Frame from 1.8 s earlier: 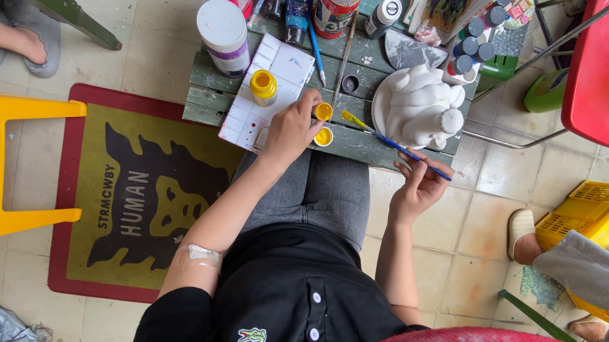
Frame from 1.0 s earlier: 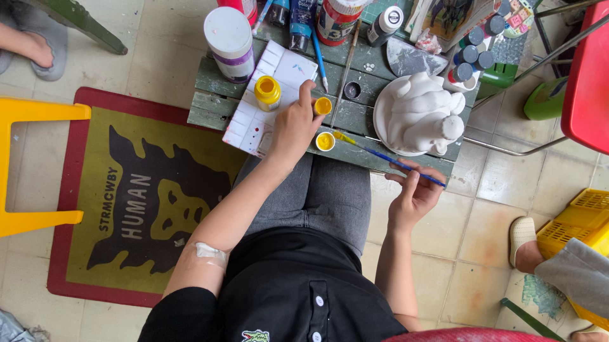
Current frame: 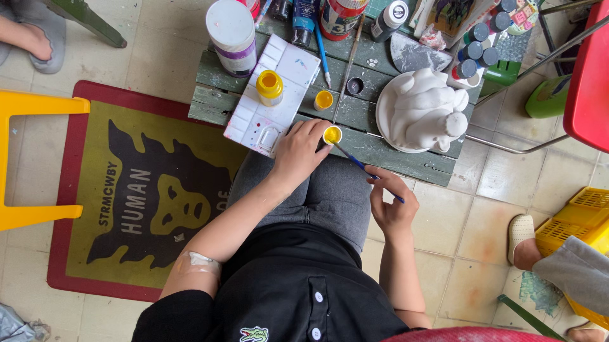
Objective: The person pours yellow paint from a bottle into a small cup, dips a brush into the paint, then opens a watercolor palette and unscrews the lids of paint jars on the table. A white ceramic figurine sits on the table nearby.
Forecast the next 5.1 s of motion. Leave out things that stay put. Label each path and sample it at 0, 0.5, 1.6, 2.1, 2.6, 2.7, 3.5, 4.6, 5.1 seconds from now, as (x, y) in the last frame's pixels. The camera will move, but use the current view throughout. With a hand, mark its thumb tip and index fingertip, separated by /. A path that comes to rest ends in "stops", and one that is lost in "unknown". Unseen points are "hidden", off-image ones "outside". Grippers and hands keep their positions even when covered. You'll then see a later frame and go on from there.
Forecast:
blue-handled paintbrush: (365, 168) (364, 173) (372, 157) (380, 149) (378, 144) (376, 145) (399, 150) (406, 158) (398, 164)
left hand: (329, 148)/(327, 125) (322, 145)/(324, 124) (325, 141)/(326, 124) (329, 155)/(315, 122) (325, 113)/(318, 95) (325, 116)/(320, 97) (324, 119)/(323, 98) (294, 141)/(281, 123) (281, 105)/(257, 79)
right hand: (377, 177)/(384, 178) (375, 181)/(382, 183) (398, 166)/(397, 164) (409, 166)/(410, 163) (398, 162)/(406, 162) (397, 164)/(406, 163) (426, 171)/(433, 169) (438, 178)/(438, 176) (430, 178)/(431, 176)

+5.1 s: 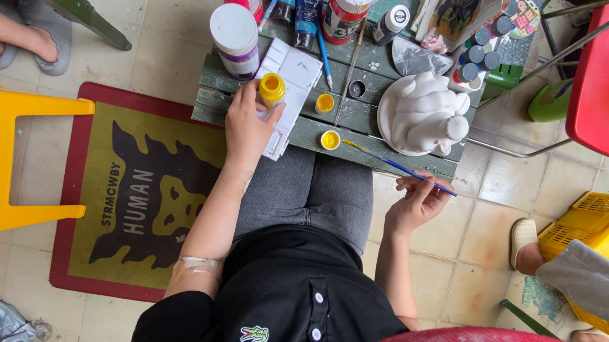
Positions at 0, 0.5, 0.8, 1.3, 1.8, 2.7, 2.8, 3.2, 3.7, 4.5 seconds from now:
blue-handled paintbrush: (399, 167) (360, 178) (345, 171) (351, 151) (356, 142) (373, 133) (372, 132) (377, 126) (368, 142) (370, 149)
yellow paint bottle: (271, 91) (291, 108) (297, 110) (299, 105) (292, 103) (282, 94) stops
left hand: (283, 107)/(259, 81) (288, 120)/(284, 92) (288, 116)/(289, 93) (284, 106)/(292, 89) (289, 118)/(284, 89) (291, 114)/(265, 83) (288, 119)/(258, 95) (327, 126)/(312, 103) (326, 119)/(320, 101) (326, 120)/(320, 102)
right hand: (431, 181)/(432, 179) (383, 196)/(387, 199) (356, 185)/(361, 192) (369, 164)/(375, 163) (383, 160)/(387, 158) (398, 148)/(402, 148) (396, 145)/(402, 144) (396, 134)/(404, 131) (385, 152)/(391, 155) (388, 163)/(393, 166)

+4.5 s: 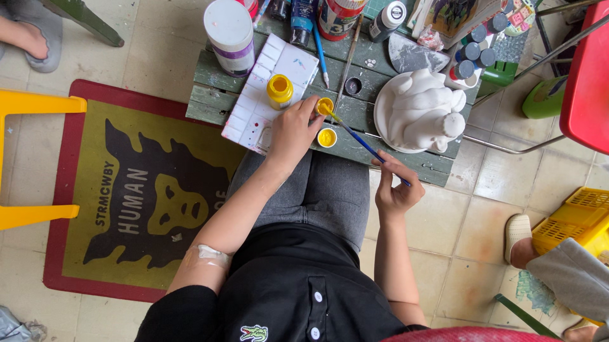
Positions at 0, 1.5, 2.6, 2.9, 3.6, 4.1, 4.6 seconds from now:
blue-handled paintbrush: (367, 146) (376, 134) (377, 138) (381, 141) (376, 137) (391, 141) (380, 137)
right hand: (385, 160)/(390, 163) (402, 148)/(408, 148) (403, 155)/(411, 156) (406, 159)/(415, 160) (404, 152)/(411, 155) (418, 156)/(424, 158) (411, 150)/(413, 154)

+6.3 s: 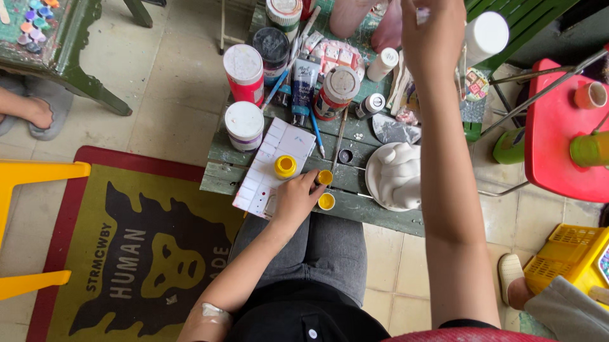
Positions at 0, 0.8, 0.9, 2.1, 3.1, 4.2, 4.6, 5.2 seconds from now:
small yellow paint jar: (324, 178) (312, 185) (316, 187) (320, 185) (335, 203) (329, 210) (410, 221) (317, 229)
white bottle cap with yellow paint inside: (326, 201) (334, 194) (337, 194) (343, 197) stops
small dark gray jar lid: (345, 156) (345, 156) (345, 156) (338, 190) (349, 207) (344, 209) (340, 219) (333, 235)
left hand: (324, 186)/(318, 173) (311, 193)/(307, 178) (316, 196)/(310, 179) (317, 198)/(318, 176) (338, 215)/(338, 193) (327, 223)/(330, 191) (282, 202)/(325, 156) (294, 198)/(327, 161)
right hand: (408, 11)/outside (329, 203)/(340, 186) (331, 203)/(341, 185) (331, 199)/(340, 173) (350, 199)/(349, 196) (346, 208)/(348, 201) (389, 227)/(379, 215) (353, 225)/(345, 213)

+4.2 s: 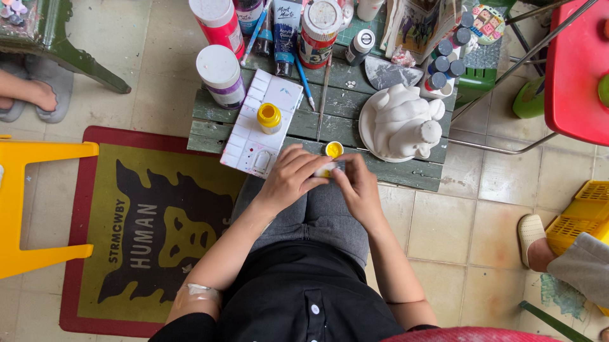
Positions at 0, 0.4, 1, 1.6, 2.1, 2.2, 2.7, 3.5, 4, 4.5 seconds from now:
small yellow paint jar: (326, 170) (413, 177) (314, 190) (333, 169) (357, 165) (328, 179) (341, 185) (312, 163) (240, 176) (43, 74)
small dark gray jar lid: (341, 167) (336, 177) (329, 192) (349, 167) (342, 176) (340, 177) (359, 189) (325, 159) (247, 169) (45, 62)
left hand: (324, 183)/(326, 150) (267, 155)/(314, 108) (281, 152)/(318, 115) (334, 181)/(332, 158) (294, 157)/(305, 144) (305, 164)/(313, 147) (273, 159)/(314, 141) (313, 176)/(313, 151) (253, 181)/(239, 162) (82, 89)/(22, 62)
right hand: (345, 168)/(348, 161) (390, 184)/(380, 173) (351, 183)/(343, 173) (352, 175)/(348, 161) (364, 173)/(368, 157) (336, 185)/(345, 165) (341, 197)/(349, 175) (314, 162)/(320, 153) (287, 171)/(290, 159) (281, 171)/(281, 161)

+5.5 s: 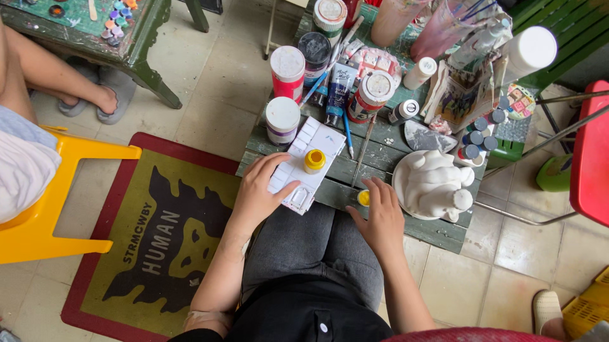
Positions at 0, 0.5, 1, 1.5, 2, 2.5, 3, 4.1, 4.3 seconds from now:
yellow paint bottle: (314, 161) (315, 168) (334, 184) (336, 196) (338, 207) (351, 208) (367, 167) (421, 95) (421, 95)
white bottle cap with yellow paint inside: (364, 198) (362, 193) (360, 188) (359, 201) (359, 208) (369, 206) (387, 158) (429, 89) (429, 89)
left hand: (297, 183)/(287, 157) (325, 176)/(314, 154) (334, 194)/(335, 165) (334, 209)/(344, 183) (342, 205)/(347, 198) (355, 220)/(359, 191) (373, 183)/(369, 153) (316, 198)/(292, 155) (312, 198)/(289, 156)
right hand: (351, 206)/(365, 181) (356, 197)/(369, 173) (347, 192)/(370, 168) (350, 211)/(361, 190) (355, 212)/(357, 201) (365, 187)/(361, 190) (381, 169)/(385, 147) (417, 148)/(433, 119) (356, 190)/(365, 168)

